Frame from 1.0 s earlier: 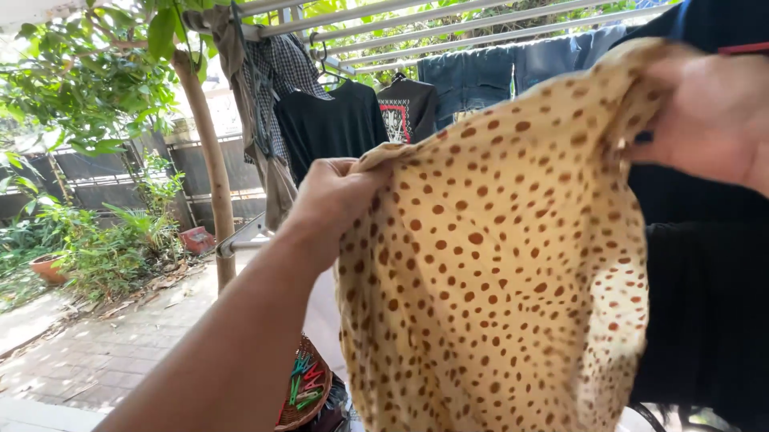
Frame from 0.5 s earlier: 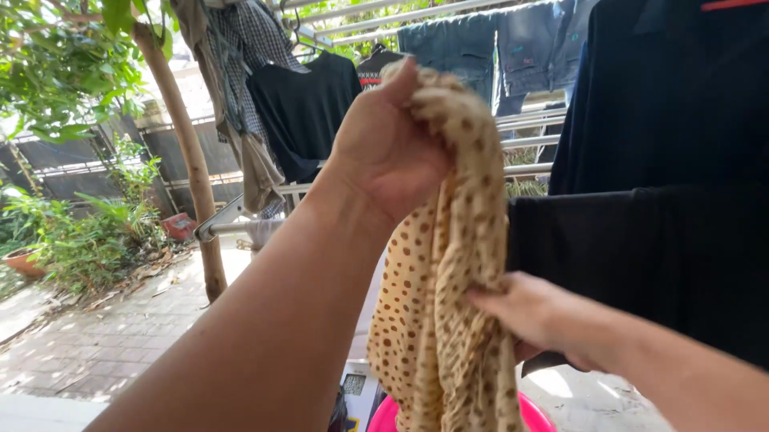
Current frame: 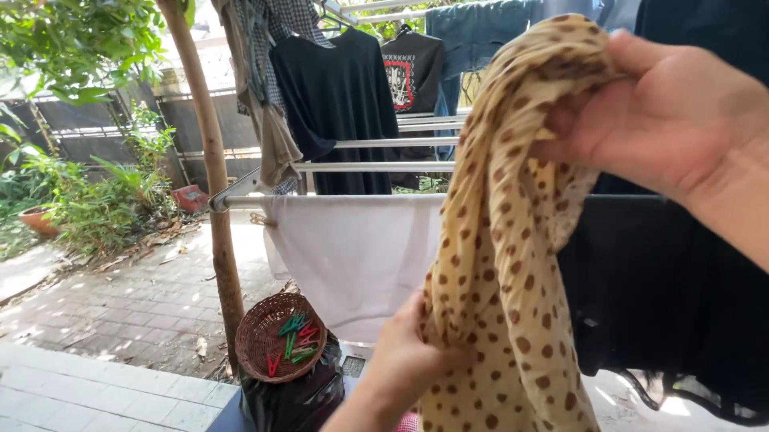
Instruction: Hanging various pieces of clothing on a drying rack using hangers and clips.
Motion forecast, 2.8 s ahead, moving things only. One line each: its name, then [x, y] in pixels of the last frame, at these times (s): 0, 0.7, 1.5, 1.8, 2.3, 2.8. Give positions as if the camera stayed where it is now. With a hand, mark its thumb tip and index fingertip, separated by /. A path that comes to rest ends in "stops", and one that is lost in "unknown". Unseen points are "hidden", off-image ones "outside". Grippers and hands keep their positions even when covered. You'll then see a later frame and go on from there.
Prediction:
beige garment with brown polka dots: [505, 240] [506, 317] [536, 224] [515, 191] [479, 149] [476, 172]
left hand: [478, 361]/[468, 301] [387, 182]/[405, 185] [497, 224]/[481, 190] [371, 60]/[406, 60] outside [414, 30]/[468, 64]
right hand: [602, 35]/[546, 38] [544, 209]/[543, 211] [544, 130]/[512, 138] [604, 106]/[565, 118] [496, 155]/[487, 127] outside/[460, 41]

